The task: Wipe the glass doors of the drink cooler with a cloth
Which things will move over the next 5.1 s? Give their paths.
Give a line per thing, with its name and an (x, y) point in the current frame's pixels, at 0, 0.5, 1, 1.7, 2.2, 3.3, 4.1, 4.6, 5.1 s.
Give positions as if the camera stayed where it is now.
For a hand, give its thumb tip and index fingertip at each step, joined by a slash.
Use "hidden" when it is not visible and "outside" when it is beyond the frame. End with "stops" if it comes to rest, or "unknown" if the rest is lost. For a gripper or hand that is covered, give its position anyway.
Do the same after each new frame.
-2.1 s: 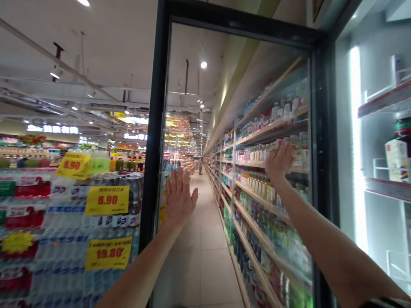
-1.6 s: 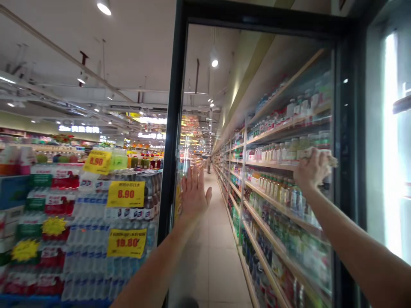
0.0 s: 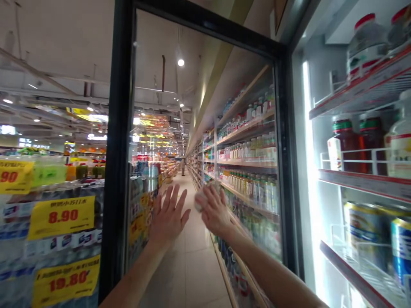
small whitish cloth: (205, 199) (234, 199) (232, 206) (206, 208) (216, 161) (182, 145) (229, 137) (239, 144) (255, 149)
left hand: (187, 208)/(185, 190) (189, 207)/(187, 190) (188, 206)/(187, 189) (169, 217)/(169, 200) (168, 218)/(169, 201) (133, 227)/(124, 208) (160, 195)/(154, 176) stops
right hand: (206, 205)/(198, 194) (227, 207)/(225, 193) (227, 213)/(225, 199) (204, 217)/(195, 207) (208, 171)/(205, 158) (174, 161)/(166, 147) (223, 144)/(222, 131) (230, 147)/(231, 135) (242, 149)/(248, 139)

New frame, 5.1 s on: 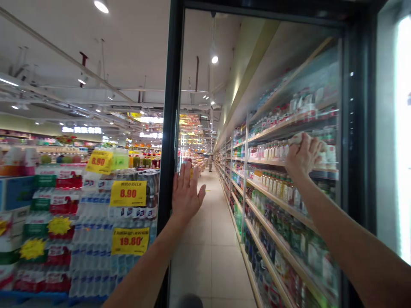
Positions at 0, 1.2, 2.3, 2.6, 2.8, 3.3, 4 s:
small whitish cloth: (306, 145) (249, 180) (258, 224) (297, 223) (263, 229) (279, 249) (312, 248)
left hand: (202, 185)/(197, 167) (202, 183)/(197, 165) (229, 220)/(227, 202) (226, 217)/(226, 200) stops
right hand: (288, 145)/(297, 133) (249, 189)/(244, 176) (260, 233)/(251, 219) (288, 226)/(294, 211) (261, 238)/(255, 223) (275, 254)/(269, 237) (298, 243)/(311, 231)

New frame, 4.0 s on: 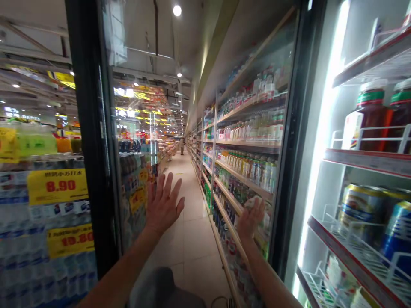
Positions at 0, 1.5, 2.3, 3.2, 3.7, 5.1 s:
small whitish cloth: (255, 209) (225, 177) (265, 150) (277, 126) (258, 110) (149, 176)
left hand: (180, 195)/(180, 178) (180, 198)/(179, 180) (181, 197)/(179, 179) (166, 147)/(158, 122) (164, 147)/(157, 123) (133, 198)/(132, 177)
right hand: (245, 207)/(255, 196) (224, 183)/(220, 170) (257, 152)/(263, 140) (275, 121)/(282, 114) (251, 112)/(256, 97) (149, 195)/(134, 185)

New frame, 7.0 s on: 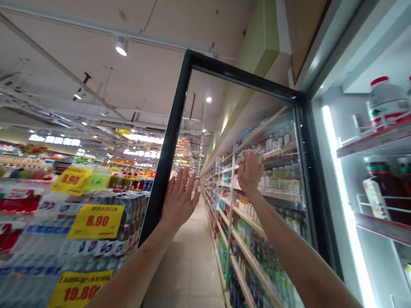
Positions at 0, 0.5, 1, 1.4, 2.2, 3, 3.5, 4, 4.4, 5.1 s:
small whitish cloth: (248, 160) (231, 184) (237, 197) (278, 198) (287, 207) (258, 202) (268, 207) (275, 215) (253, 209) (229, 212)
left hand: (197, 192)/(194, 174) (197, 191)/(195, 173) (204, 196)/(205, 179) (215, 206)/(215, 187) (214, 205)/(214, 188) (210, 213)/(210, 195) (207, 221)/(207, 203) (206, 220)/(207, 202) (205, 219)/(206, 202) (220, 220)/(223, 204)
right hand: (241, 166)/(242, 154) (230, 189)/(229, 174) (232, 206)/(229, 190) (271, 202)/(277, 190) (278, 209)/(282, 195) (251, 210)/(251, 195) (259, 213)/(262, 199) (263, 220)/(270, 205) (245, 217)/(246, 201) (246, 211)/(244, 196)

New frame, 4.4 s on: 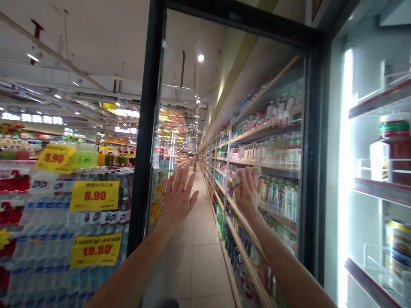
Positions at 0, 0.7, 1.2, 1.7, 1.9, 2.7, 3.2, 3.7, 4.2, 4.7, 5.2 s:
small whitish cloth: (245, 178) (220, 182) (214, 183) (216, 199) (180, 162) (199, 187) (191, 164) (193, 162) (209, 175) (199, 190) (202, 214)
left hand: (195, 190)/(194, 173) (210, 190)/(213, 174) (218, 190)/(219, 175) (213, 203)/(220, 190) (194, 176)/(192, 161) (205, 197)/(210, 183) (205, 179)/(207, 165) (208, 176)/(210, 162) (214, 183)/(220, 171) (204, 198)/(210, 185) (203, 218)/(212, 206)
right hand: (237, 186)/(239, 170) (238, 181)/(236, 166) (240, 178)/(244, 163) stops

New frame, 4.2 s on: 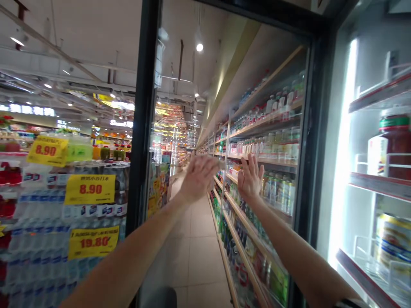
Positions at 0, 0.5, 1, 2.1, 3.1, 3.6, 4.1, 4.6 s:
small whitish cloth: (205, 169) (195, 183) (198, 208) (212, 157) (219, 186) (201, 184) (168, 182) (180, 176)
left hand: (211, 177)/(218, 165) (200, 192)/(207, 179) (199, 211)/(209, 200) (219, 171)/(222, 157) (224, 200)/(233, 189) (203, 187)/(208, 173) (184, 202)/(184, 187) (188, 194)/(192, 179)

